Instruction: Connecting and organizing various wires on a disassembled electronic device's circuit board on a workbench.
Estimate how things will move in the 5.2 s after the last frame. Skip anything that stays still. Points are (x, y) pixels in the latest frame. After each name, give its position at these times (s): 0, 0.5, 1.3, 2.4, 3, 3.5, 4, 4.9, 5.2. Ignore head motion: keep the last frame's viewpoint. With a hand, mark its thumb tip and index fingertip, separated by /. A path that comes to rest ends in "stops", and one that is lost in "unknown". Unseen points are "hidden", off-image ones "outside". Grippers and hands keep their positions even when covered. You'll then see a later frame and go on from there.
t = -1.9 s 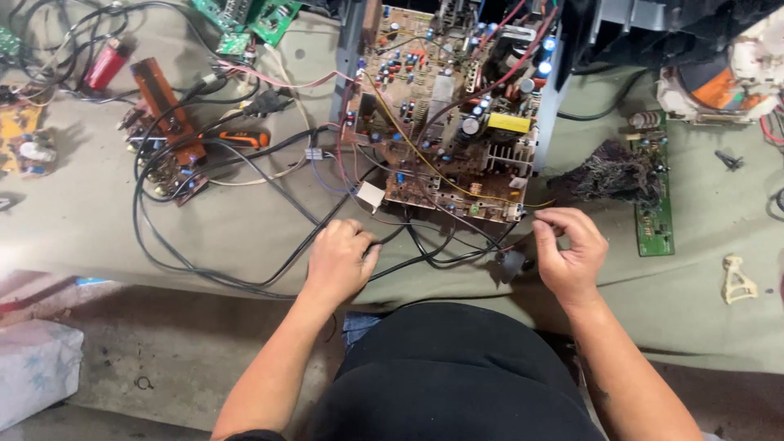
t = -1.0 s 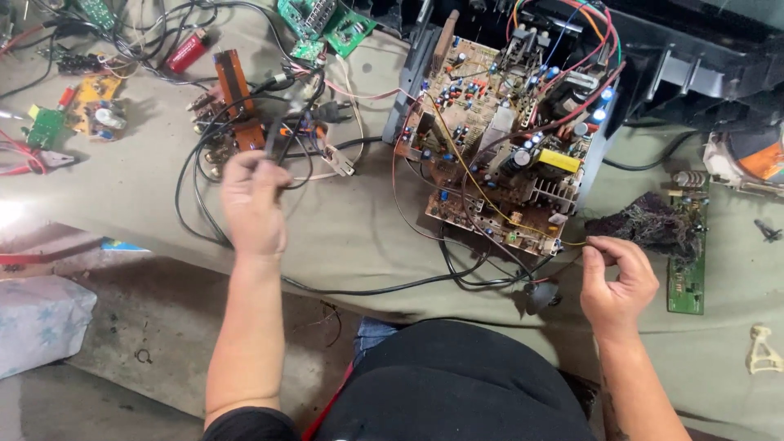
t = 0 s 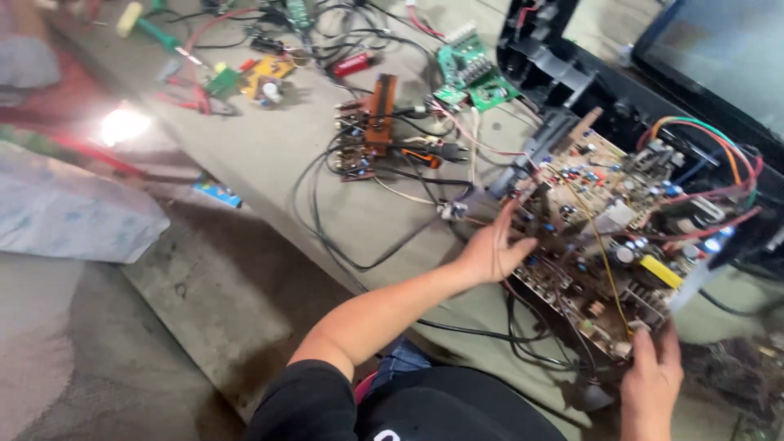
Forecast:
dark frayed rag: (735, 367) (735, 367) (735, 367) (735, 367) outside (761, 398) (756, 412) (701, 378) (694, 367)
cable bundle with white connector: (451, 211) (456, 230) (432, 173) (441, 175) stops
black power cord: (472, 331) (472, 331) (472, 331) (472, 331) (472, 331) (518, 332) (473, 283) (467, 235) (480, 248)
left hand: (534, 236)/(516, 197) (543, 257)/(513, 208) (474, 214)/(481, 164) (443, 167)/(448, 149) (496, 288)/(493, 282) (521, 351)/(538, 346) (465, 290)/(495, 273) (465, 251)/(486, 237) (479, 263)/(487, 243)
right hand: (642, 328)/(660, 310) (651, 333)/(666, 315) (779, 389)/(783, 379) outside outside outside outside (749, 399)/(754, 396) (727, 382)/(732, 380)

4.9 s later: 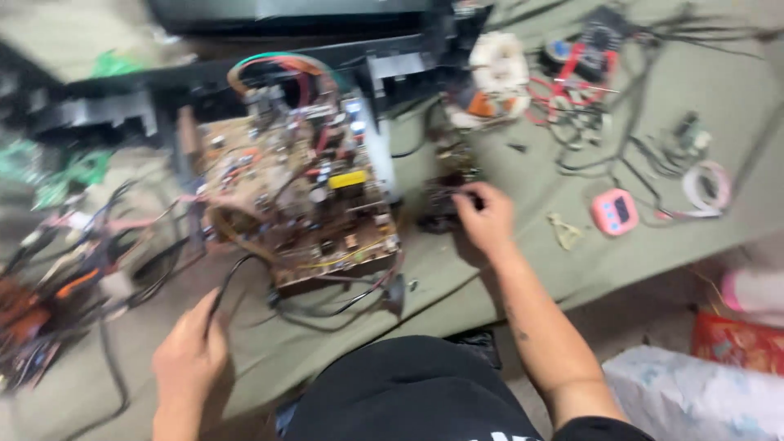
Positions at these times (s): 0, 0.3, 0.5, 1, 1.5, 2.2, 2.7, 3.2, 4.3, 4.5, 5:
screwdriver with red and clear handle: hidden hidden hidden hidden hidden (463, 202) (449, 229) (431, 214) (244, 304) (261, 289) (262, 284)
thin yellow wire: (300, 267) (300, 267) (300, 267) (300, 267) (300, 267) (141, 377) outside outside (162, 324) stops
black power cord: (220, 294) (244, 291) (269, 297) (276, 302) (282, 318) (290, 350) stops
left hand: (218, 319)/(220, 290) (239, 314)/(223, 296) (272, 307)/(255, 287) (288, 309)/(274, 288) (275, 311)/(265, 296) (15, 367)/(38, 331) outside outside (260, 282)/(269, 279) (270, 269)/(275, 266) (270, 263)/(269, 255)
right hand: (463, 195)/(465, 190) (444, 202)/(447, 195) (444, 199)/(450, 193) (568, 83)/(570, 66) (576, 75)/(578, 67) (490, 171)/(470, 183) (486, 192)/(445, 199) (477, 211)/(439, 198) (314, 276)/(310, 234) (309, 267)/(308, 240) (310, 260)/(309, 240)

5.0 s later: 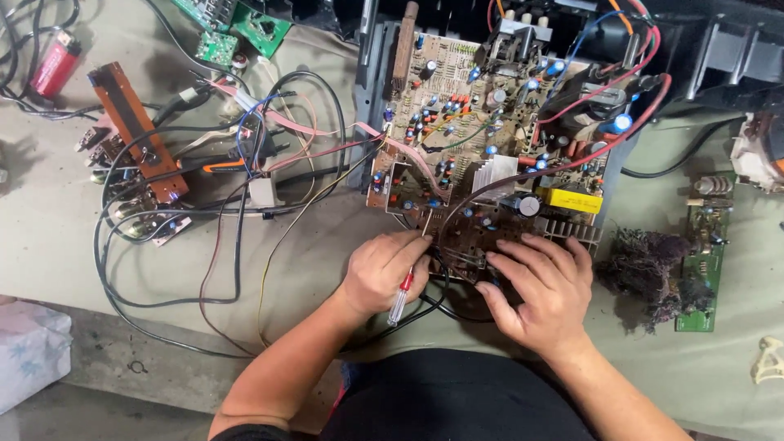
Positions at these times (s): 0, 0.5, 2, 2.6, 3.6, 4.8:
screwdriver with red and clear handle: (409, 276) (404, 270) (383, 275) (393, 277) (414, 282) (416, 283)
left hand: (427, 254)/(431, 246) (418, 246)/(421, 238) (410, 252)/(417, 249) (417, 254)/(421, 249) (426, 255)/(429, 250) (428, 260)/(428, 255)

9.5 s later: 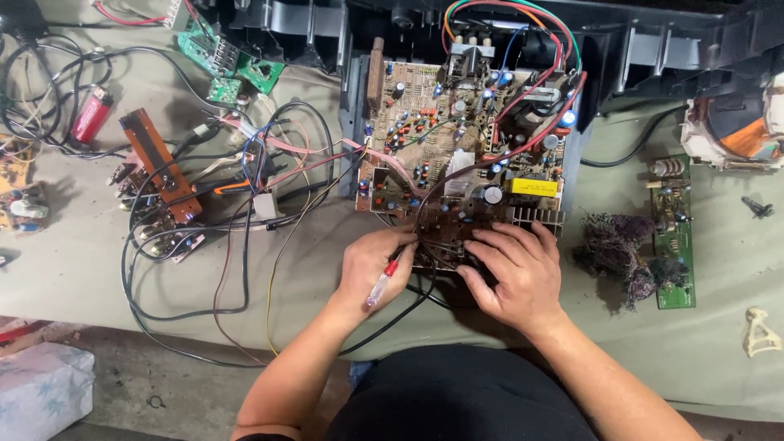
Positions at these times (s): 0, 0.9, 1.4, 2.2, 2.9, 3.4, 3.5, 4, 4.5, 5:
screwdriver with red and clear handle: (391, 268) (397, 268) (373, 270) (385, 275) (383, 272) (384, 271) (385, 271) (380, 271) (391, 274) (382, 269)
left hand: (415, 245)/(419, 241) (415, 247)/(416, 244) (398, 249)/(404, 244) (401, 245)/(404, 240) (400, 242)/(403, 239) (401, 241)/(404, 238) (401, 241)/(404, 238) (401, 245)/(406, 240) (406, 241)/(407, 236) (404, 239)/(406, 232)

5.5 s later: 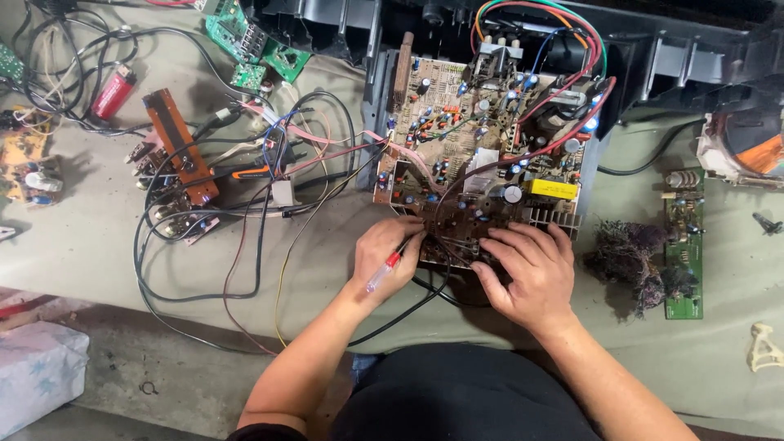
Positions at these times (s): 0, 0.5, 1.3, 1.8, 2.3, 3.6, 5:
large brown circuit board: (481, 160) (482, 162) (483, 178) (483, 178) (483, 178) (478, 167) (474, 165)
screwdriver with red and clear handle: (392, 260) (382, 254) (523, 320) (581, 268) (529, 243) (484, 237) (487, 232)
left hand: (421, 233)/(425, 230) (418, 235)/(418, 232) (452, 311)/(440, 268) (443, 278)/(434, 239) (411, 224)/(404, 211) (422, 221)/(418, 216) (425, 236)/(428, 225)
right hand: (476, 264)/(482, 242) (474, 264)/(482, 242) (503, 329)/(507, 314) (586, 261)/(591, 267) (546, 231)/(512, 227) (461, 226)/(464, 221) (461, 218)/(463, 220)

